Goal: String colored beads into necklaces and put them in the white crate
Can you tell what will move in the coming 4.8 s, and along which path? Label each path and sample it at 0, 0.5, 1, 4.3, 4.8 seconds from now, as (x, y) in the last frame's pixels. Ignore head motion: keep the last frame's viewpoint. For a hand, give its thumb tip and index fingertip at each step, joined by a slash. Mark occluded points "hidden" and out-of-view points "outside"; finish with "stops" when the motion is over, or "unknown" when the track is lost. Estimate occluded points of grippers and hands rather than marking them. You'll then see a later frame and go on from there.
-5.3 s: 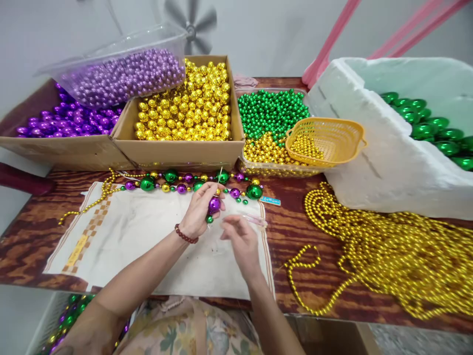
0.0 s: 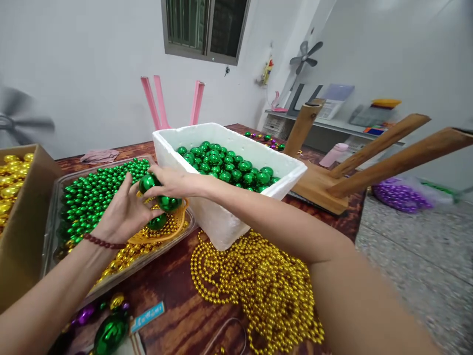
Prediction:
large green bead: (149, 184) (143, 195) hidden hidden hidden
left hand: (138, 171)/(154, 174) (151, 191)/(145, 183) (159, 205)/(149, 186) unknown

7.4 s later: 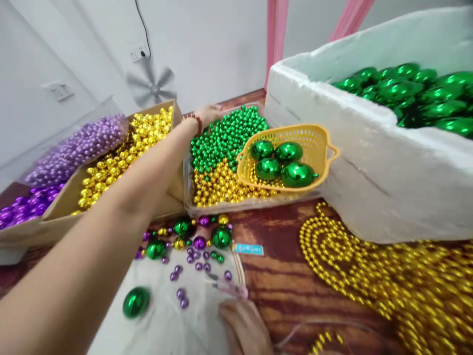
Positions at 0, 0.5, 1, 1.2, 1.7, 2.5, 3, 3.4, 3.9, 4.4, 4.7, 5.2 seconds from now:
long beading needle: hidden hidden hidden (203, 316) (189, 331) outside (154, 350) outside outside outside outside outside
large green bead: (136, 302) (136, 302) (136, 302) (136, 302) (131, 306) (122, 315) outside outside outside outside outside outside
handful of small lilac beads: (191, 271) (191, 271) (203, 261) (206, 262) (176, 276) stops
handful of small green beads: hidden (214, 240) (210, 252) (211, 256) (198, 263) stops

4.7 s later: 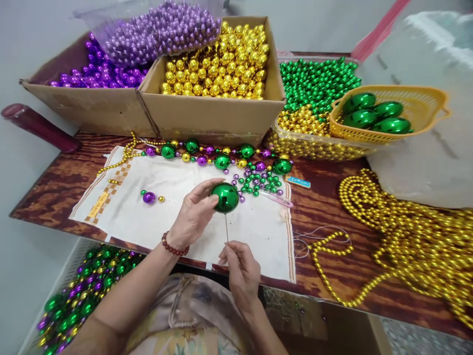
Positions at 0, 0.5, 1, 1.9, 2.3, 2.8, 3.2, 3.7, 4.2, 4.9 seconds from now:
long beading needle: (227, 228) (228, 232) (224, 230) (216, 226) (217, 225) (218, 225) (220, 226) (231, 189) (266, 216) (237, 210)
large green bead: (225, 197) (225, 206) (219, 209) (215, 195) (210, 191) (220, 194) (215, 195) (231, 209) (258, 234) (243, 230)
left hand: (220, 196)/(223, 180) (221, 218)/(221, 188) (222, 228)/(217, 189) (218, 206)/(213, 177) (217, 204)/(207, 177) (225, 213)/(222, 175) (223, 207)/(221, 176) (219, 187)/(228, 183) (242, 195)/(242, 196) (229, 183)/(233, 180)
right hand: (228, 247)/(225, 247) (229, 244)/(223, 245) (224, 240)/(216, 239) (219, 235)/(211, 236) (220, 237)/(211, 237) (220, 227)/(212, 229) (221, 233)/(214, 235) (229, 223)/(224, 232) (248, 249)/(241, 251) (249, 251)/(241, 251)

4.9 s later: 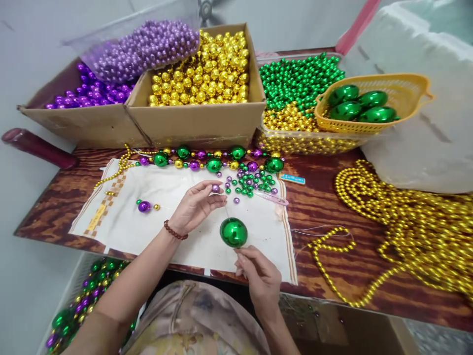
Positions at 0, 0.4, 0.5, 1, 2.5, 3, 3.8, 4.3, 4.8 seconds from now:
long beading needle: (228, 213) (215, 210) (216, 212) hidden hidden hidden (230, 213) (234, 216) (221, 227)
large green bead: (234, 233) (221, 232) (221, 231) (215, 217) hidden (160, 203) stops
small lilac bead: (216, 188) (204, 189) (204, 190) (213, 200) (174, 208) stops
medium gold bead: hidden hidden hidden hidden hidden hidden (205, 185) (221, 210) (209, 195)
left hand: (215, 187)/(219, 184) (202, 185)/(209, 187) (203, 186)/(208, 187) (214, 192)/(218, 194) (179, 200)/(179, 192) (184, 104)/(182, 100) (210, 191)/(208, 177) (225, 222)/(222, 201) (208, 200)/(208, 186)
right hand: (241, 254)/(234, 255) (232, 254)/(226, 255) (232, 252)/(226, 254) (222, 235)/(232, 214) unknown

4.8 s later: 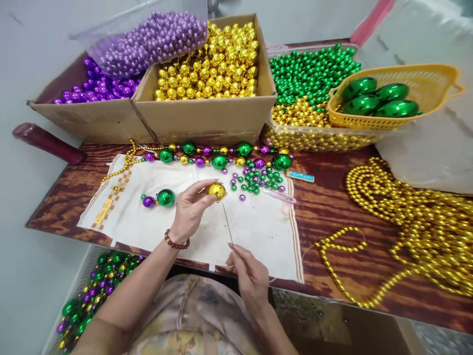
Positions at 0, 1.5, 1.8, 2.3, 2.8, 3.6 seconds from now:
long beading needle: (228, 224) (263, 212) (261, 211) (258, 207) (259, 208) (228, 212)
medium gold bead: (217, 191) (259, 232) (262, 232) (259, 227) (261, 228) (237, 233)
small green bead: hidden (233, 188) (233, 188) (233, 188) (233, 185) (216, 187)
left hand: (216, 196)/(215, 182) (228, 188)/(234, 187) (234, 191)/(238, 189) (235, 191)/(235, 188) (235, 188)/(238, 185) (216, 181)/(223, 186)
right hand: (235, 255)/(226, 247) (258, 248)/(252, 249) (263, 244)/(256, 248) (259, 241)/(254, 244) (261, 241)/(256, 242) (244, 249)/(238, 251)

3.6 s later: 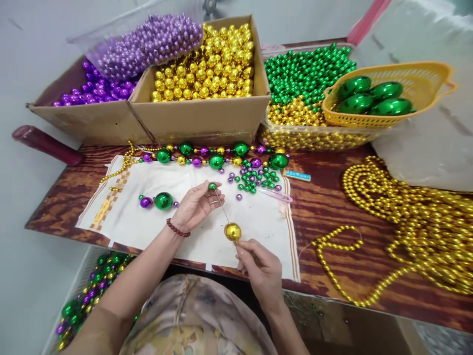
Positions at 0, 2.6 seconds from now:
long beading needle: (224, 211) (208, 190)
medium gold bead: (233, 232) (220, 213)
small green bead: (212, 186) (215, 203)
left hand: (211, 180)/(219, 185) (145, 107)/(156, 104)
right hand: (239, 247)/(233, 250) (223, 220)/(222, 231)

